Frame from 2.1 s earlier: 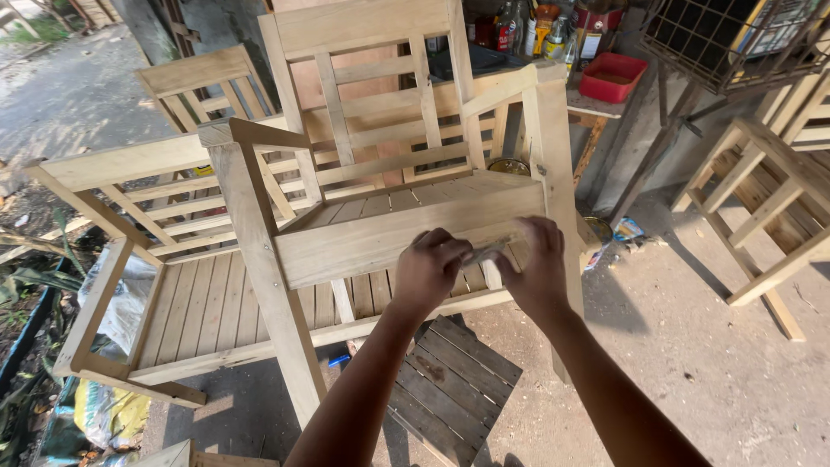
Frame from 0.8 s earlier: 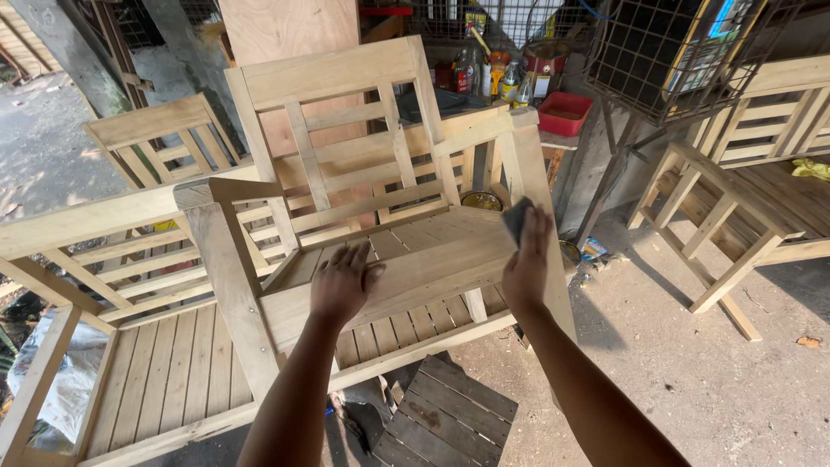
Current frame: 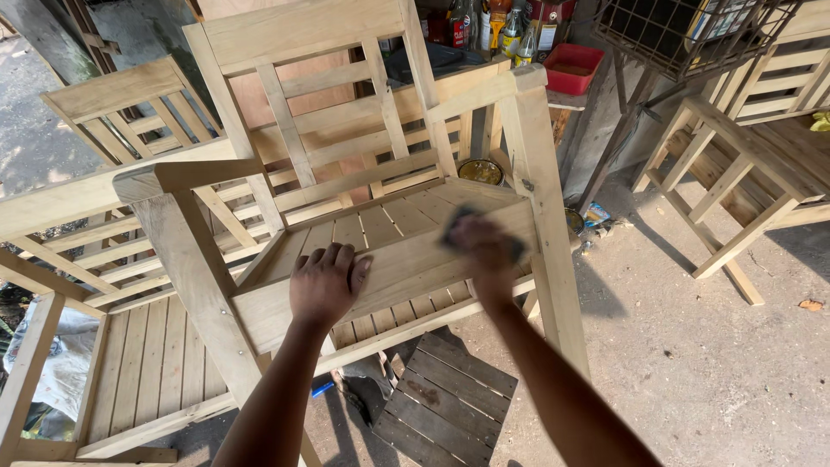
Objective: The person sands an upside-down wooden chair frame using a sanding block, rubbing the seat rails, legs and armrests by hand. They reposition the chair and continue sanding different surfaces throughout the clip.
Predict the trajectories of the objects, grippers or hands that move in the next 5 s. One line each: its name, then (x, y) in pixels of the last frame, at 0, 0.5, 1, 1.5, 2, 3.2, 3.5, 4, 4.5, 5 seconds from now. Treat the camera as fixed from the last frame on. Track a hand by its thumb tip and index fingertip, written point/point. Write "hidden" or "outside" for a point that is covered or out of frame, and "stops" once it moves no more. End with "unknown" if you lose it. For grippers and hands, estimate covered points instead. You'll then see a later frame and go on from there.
dark sanding block: (480, 233) (512, 227) (461, 240) (509, 223) (509, 229) (469, 267) (466, 277) (454, 284) (468, 270) (530, 280)
left hand: (367, 257)/(350, 257) (365, 258)/(348, 261) (365, 258)/(345, 263) (365, 258)/(345, 264) (365, 260)/(348, 266) (379, 264)/(365, 244) (385, 265)/(365, 250) (387, 268)/(368, 246) stops
right hand: (462, 252)/(454, 232) (482, 243)/(477, 218) (451, 261)/(431, 243) (484, 237)/(476, 218) (476, 244)/(466, 223) (459, 283)/(445, 259) (465, 285)/(454, 259) (443, 295)/(434, 273) (461, 285)/(456, 269) (542, 262)/(538, 265)

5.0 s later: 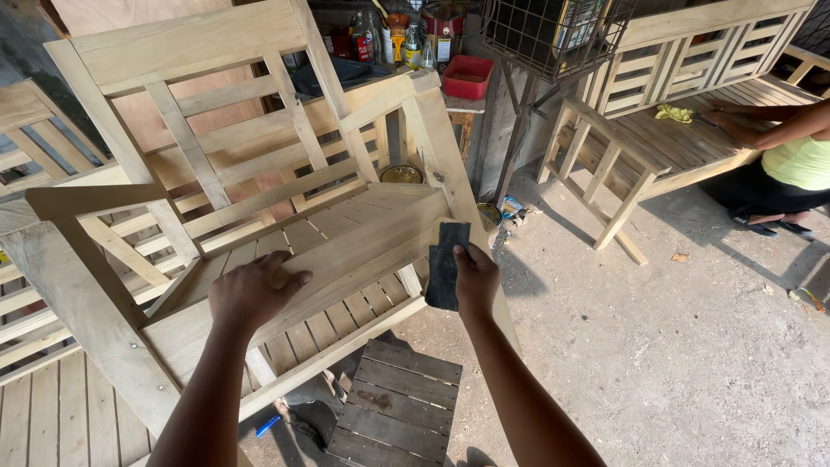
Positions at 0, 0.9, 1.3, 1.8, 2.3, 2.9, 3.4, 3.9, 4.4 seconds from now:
dark sanding block: (447, 266) (461, 247) (442, 267) (432, 271) (425, 285) (403, 296) (428, 289) (417, 289) (447, 281)
right hand: (456, 248)/(453, 252) (439, 225)/(449, 231) (440, 232)/(446, 236) (432, 237)/(437, 244) (427, 247)/(432, 254) (414, 257)/(420, 262) (410, 264)/(413, 265) (414, 261)/(415, 264) (466, 248)/(468, 258)

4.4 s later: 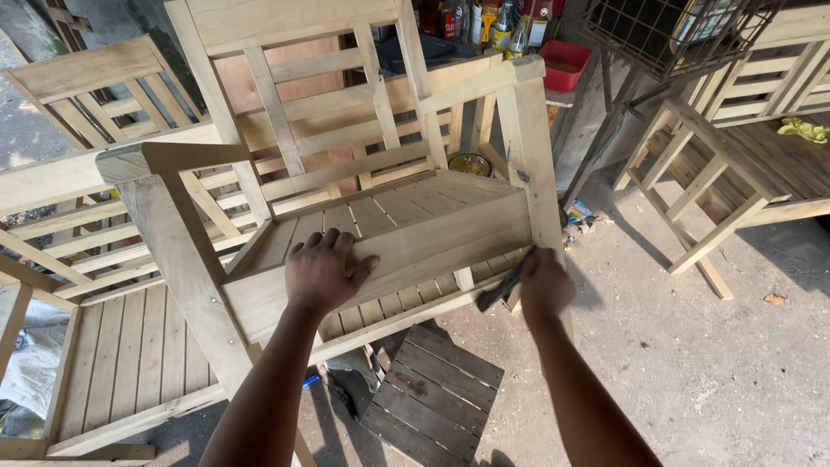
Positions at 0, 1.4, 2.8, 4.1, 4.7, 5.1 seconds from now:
dark sanding block: (504, 282) (458, 251) (483, 275) (432, 254) (464, 243) (424, 250)
right hand: (530, 251)/(531, 261) (452, 242)/(456, 248) (478, 248)/(480, 253) (417, 257)/(424, 260) (456, 219)/(461, 226) (410, 236)/(416, 240)

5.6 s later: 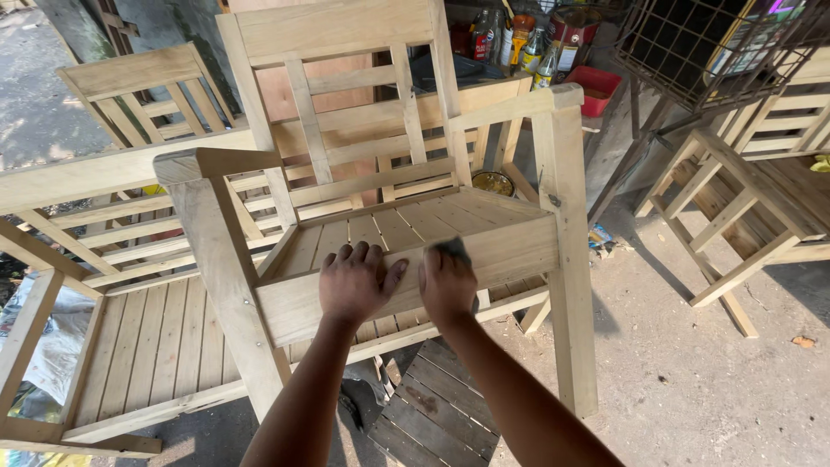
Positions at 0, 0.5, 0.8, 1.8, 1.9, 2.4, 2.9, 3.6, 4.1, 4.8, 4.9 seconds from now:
dark sanding block: (450, 253) (470, 239) (475, 252) (406, 259) (462, 267) (473, 272) (408, 260) (457, 299) (448, 252) (452, 237) (452, 236)
left hand: (401, 264)/(374, 262) (391, 256)/(372, 255) (363, 251)/(356, 241) (326, 266)/(318, 275) (326, 267)/(318, 274) (327, 267)/(319, 276) (327, 268)/(318, 276) (394, 254)/(373, 240) (456, 254)/(453, 245) (467, 237)/(448, 231) (469, 235)/(449, 231)
right hand: (423, 259)/(430, 260) (444, 239)/(448, 241) (451, 253)/(459, 251) (398, 260)/(405, 262) (433, 249)/(439, 253) (466, 239)/(475, 239) (384, 267)/(391, 268) (475, 248)/(462, 251) (503, 233)/(502, 238) (538, 189)/(553, 171) (538, 188)/(554, 170)

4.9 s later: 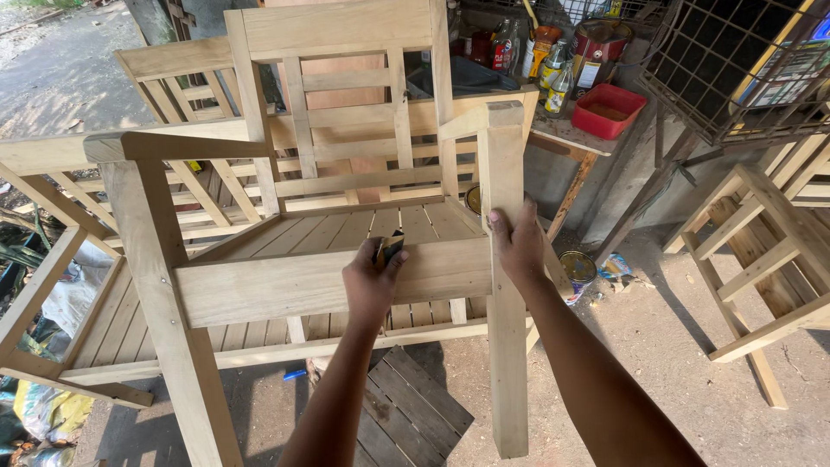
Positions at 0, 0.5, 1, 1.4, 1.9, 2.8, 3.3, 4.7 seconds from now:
dark sanding block: (388, 250) (384, 282) (414, 275) (349, 263) (298, 269) (432, 279) (396, 270) (358, 293)
left hand: (405, 252)/(388, 245) (391, 249)/(390, 248) (444, 258)/(439, 256) (375, 246)/(375, 256) (333, 259)/(333, 263) (441, 270)/(435, 269) (412, 263)/(410, 266) (364, 263)/(362, 265)

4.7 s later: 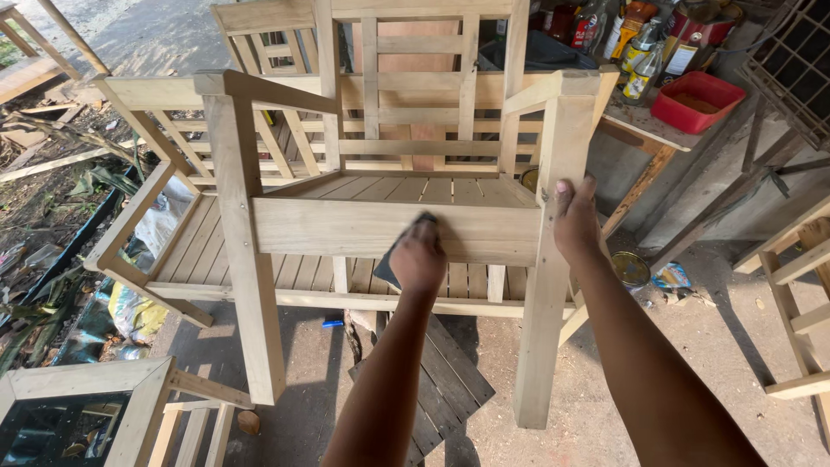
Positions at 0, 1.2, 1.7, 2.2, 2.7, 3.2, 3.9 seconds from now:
dark sanding block: (403, 249) (288, 230) (301, 210) (353, 242) (343, 249) (316, 250) (321, 247)
left hand: (413, 221)/(410, 223) (309, 221)/(317, 228) (324, 198)/(324, 202) (364, 231)/(359, 231) (340, 250)/(348, 245) (328, 256)/(336, 249) (327, 236)/(337, 240)
right hand: (560, 181)/(573, 179) (430, 269)/(437, 200) (433, 269)/(447, 200) (454, 267)/(456, 200) (464, 266)/(449, 201) (462, 271)/(451, 203) (553, 247)/(580, 231)

